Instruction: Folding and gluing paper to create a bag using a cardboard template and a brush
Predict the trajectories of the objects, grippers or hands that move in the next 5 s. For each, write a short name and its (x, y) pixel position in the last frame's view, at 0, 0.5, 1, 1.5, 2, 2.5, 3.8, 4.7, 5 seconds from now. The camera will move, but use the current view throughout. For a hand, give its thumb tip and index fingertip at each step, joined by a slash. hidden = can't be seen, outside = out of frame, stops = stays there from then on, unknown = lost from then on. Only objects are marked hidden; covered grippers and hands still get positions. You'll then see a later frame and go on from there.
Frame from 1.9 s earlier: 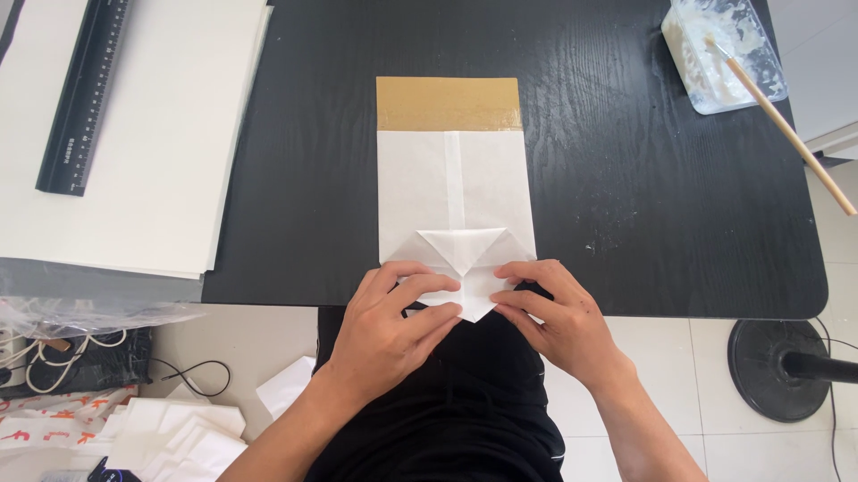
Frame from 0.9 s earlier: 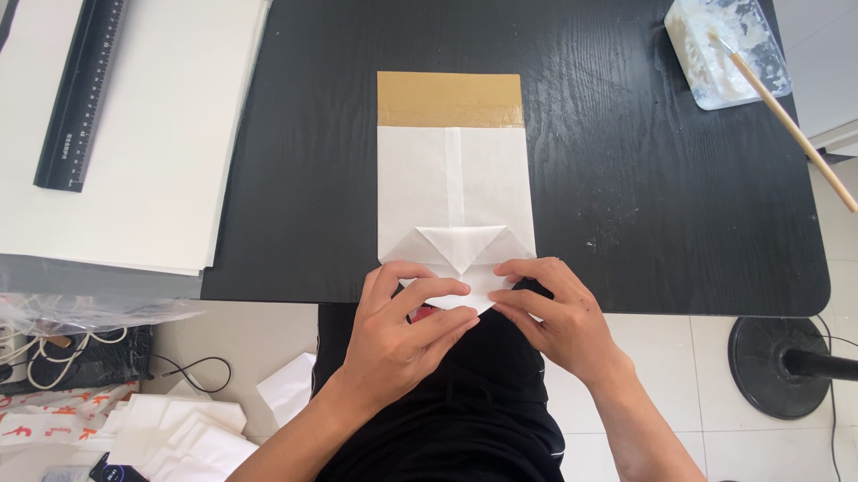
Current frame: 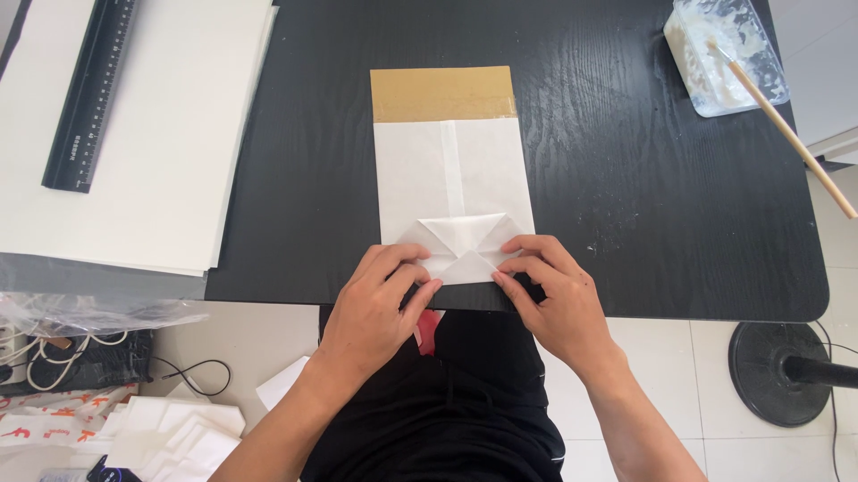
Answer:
white paper bag with brown cardboard template: (452, 179) (451, 172) (452, 171) (449, 170) (456, 165) (457, 163) (481, 121) stops
long wooden glue brush: (780, 123) (780, 123) (780, 123) (780, 123) (780, 123) (780, 123) (839, 16) (834, 79) (784, 156)
left hand: (435, 280)/(422, 286) (437, 270)/(446, 256) (447, 265)/(460, 246) (420, 253)/(458, 232) (446, 299)/(440, 268) (434, 266)/(428, 255) (442, 229)/(444, 234) stops
right hand: (498, 275)/(501, 275) (500, 255)/(500, 256) (493, 273)/(488, 259) (475, 309)/(488, 265) (487, 305)/(500, 262) (560, 265)/(588, 216) outside/(853, 12) outside (837, 169)/(826, 167)

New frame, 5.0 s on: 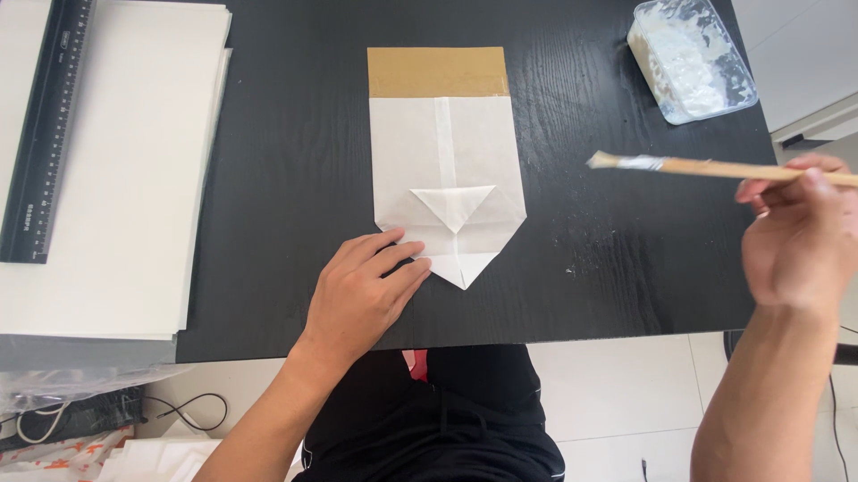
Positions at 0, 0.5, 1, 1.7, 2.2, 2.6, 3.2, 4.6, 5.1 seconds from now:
long wooden glue brush: (751, 171) (673, 246) (653, 251) (662, 249) (666, 262) (662, 273) (664, 281) stops
right hand: (807, 174)/(797, 172) (674, 242)/(665, 240) (655, 248)/(643, 246) (658, 244)/(649, 242) (674, 260)/(660, 252) (661, 273)/(650, 265) (661, 281)/(652, 274) (668, 280)/(664, 274) (662, 286)/(660, 280)

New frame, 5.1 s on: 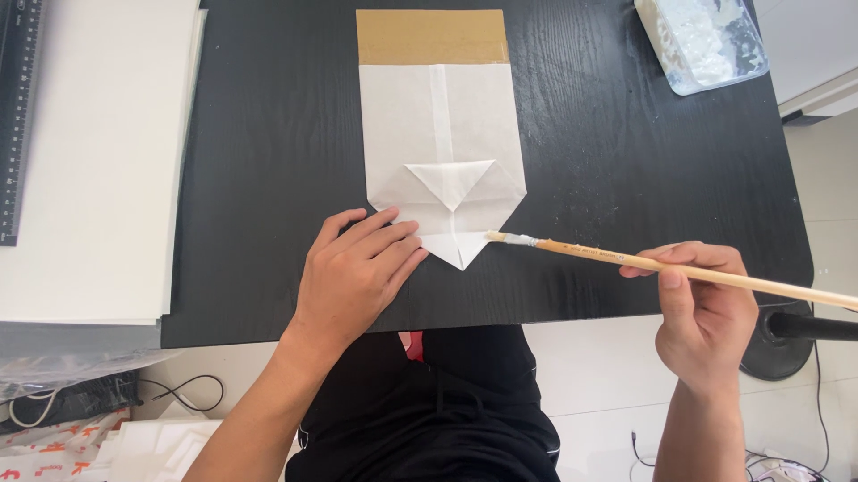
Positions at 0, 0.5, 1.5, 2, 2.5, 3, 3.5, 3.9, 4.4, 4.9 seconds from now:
long wooden glue brush: (681, 269) (681, 270) (680, 281) (680, 285) (674, 298) (673, 304) (674, 307) (684, 303) (691, 299) (690, 278)
right hand: (667, 267)/(665, 261) (667, 267)/(667, 261) (662, 274)/(658, 269) (659, 279)/(657, 274) (646, 290)/(642, 287) (648, 299)/(647, 296) (650, 302)/(648, 301) (663, 297)/(659, 292) (675, 295)/(673, 289) (671, 274)/(680, 269)

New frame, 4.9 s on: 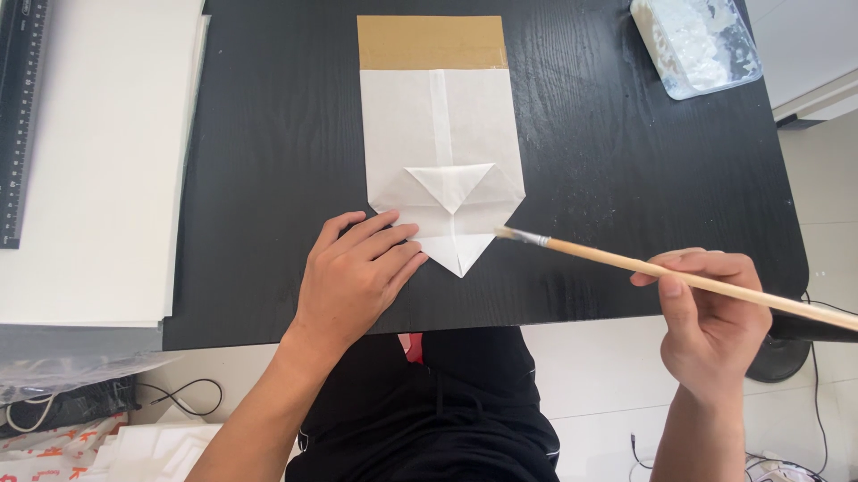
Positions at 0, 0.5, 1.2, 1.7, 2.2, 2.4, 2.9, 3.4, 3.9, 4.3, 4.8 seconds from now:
white paper bag with brown cardboard template: (441, 130) (441, 130) (441, 130) (441, 130) (441, 130) (441, 130) (441, 130) (441, 130) (447, 123) (453, 87) (457, 46)
long wooden glue brush: (686, 278) (672, 285) (674, 299) (670, 290) (662, 305) (671, 290) (662, 304) (667, 305) (773, 237) outside outside
left hand: (421, 246)/(413, 251) (421, 246)/(413, 251) (421, 247)/(413, 252) (421, 247)/(413, 252) (421, 247)/(413, 252) (421, 247)/(413, 252) (421, 246)/(413, 251) (421, 246)/(413, 251) (421, 250)/(416, 237) (426, 221)/(429, 188) (416, 173)/(433, 143)
right hand: (668, 274)/(677, 269) (642, 277)/(644, 270) (649, 290)/(649, 287) (640, 282)/(641, 277) (625, 295)/(623, 295) (644, 280)/(646, 278) (630, 295)/(626, 295) (639, 299)/(633, 296) (781, 238)/(793, 233) outside (855, 18)/(845, 25)

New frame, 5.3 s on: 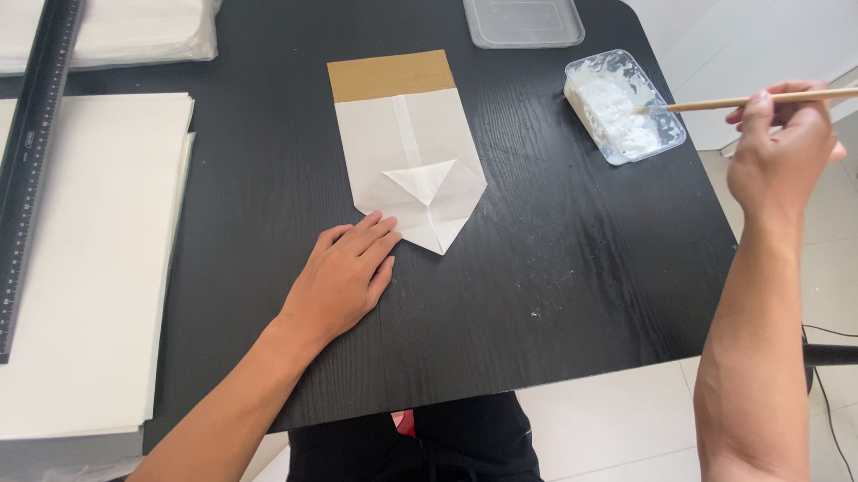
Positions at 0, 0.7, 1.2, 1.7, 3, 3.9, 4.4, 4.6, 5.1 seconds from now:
long wooden glue brush: (764, 99) (775, 107) (647, 136) (556, 138) (530, 156) (555, 173) (576, 193) (588, 191) (561, 112)
left hand: (387, 258)/(398, 236) (389, 254)/(388, 239) (390, 251)/(384, 230) (388, 249)/(384, 216) (389, 249)/(383, 201) (392, 248)/(385, 204) (401, 252)/(386, 204) (402, 253)/(382, 205) (382, 248)/(371, 194)
right hand: (764, 94)/(766, 96) (815, 93)/(800, 102) (657, 120)/(643, 128) (513, 154)/(506, 158) (481, 180)/(478, 181) (503, 194)/(497, 193) (521, 212)/(513, 205) (541, 204)/(534, 202) (509, 138)/(505, 129)

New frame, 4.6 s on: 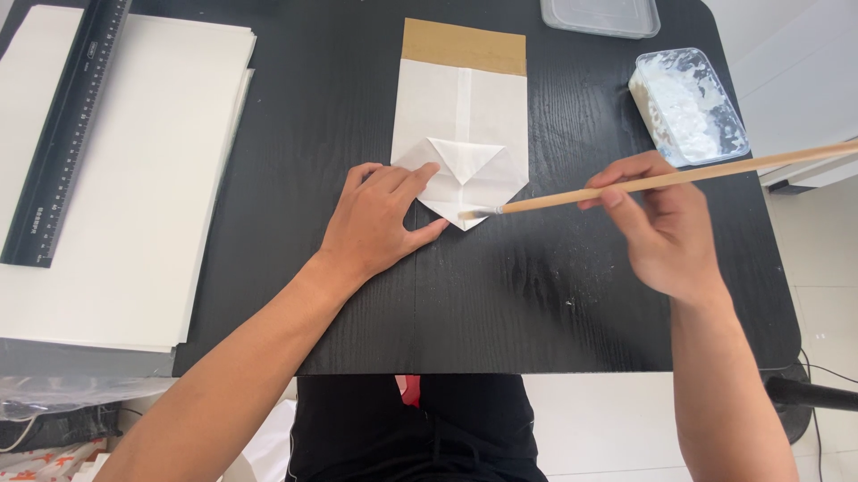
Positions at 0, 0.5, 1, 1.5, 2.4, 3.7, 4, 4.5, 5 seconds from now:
long wooden glue brush: (661, 179) (649, 91) (585, 73) (566, 90) (585, 88) (579, 103) (578, 103) (597, 99) (610, 96)
left hand: (445, 221)/(434, 168) (425, 213)/(424, 156) (420, 207)/(410, 125) (419, 212)/(418, 129) (423, 214)/(422, 135) stops
right hand: (606, 186)/(598, 185) (586, 112)/(584, 102) (532, 95)/(527, 96) (511, 117)/(505, 116) (529, 113)/(524, 116) (517, 129)/(511, 131) (513, 131)/(507, 133) (532, 134)/(523, 137) (529, 128)/(526, 132)

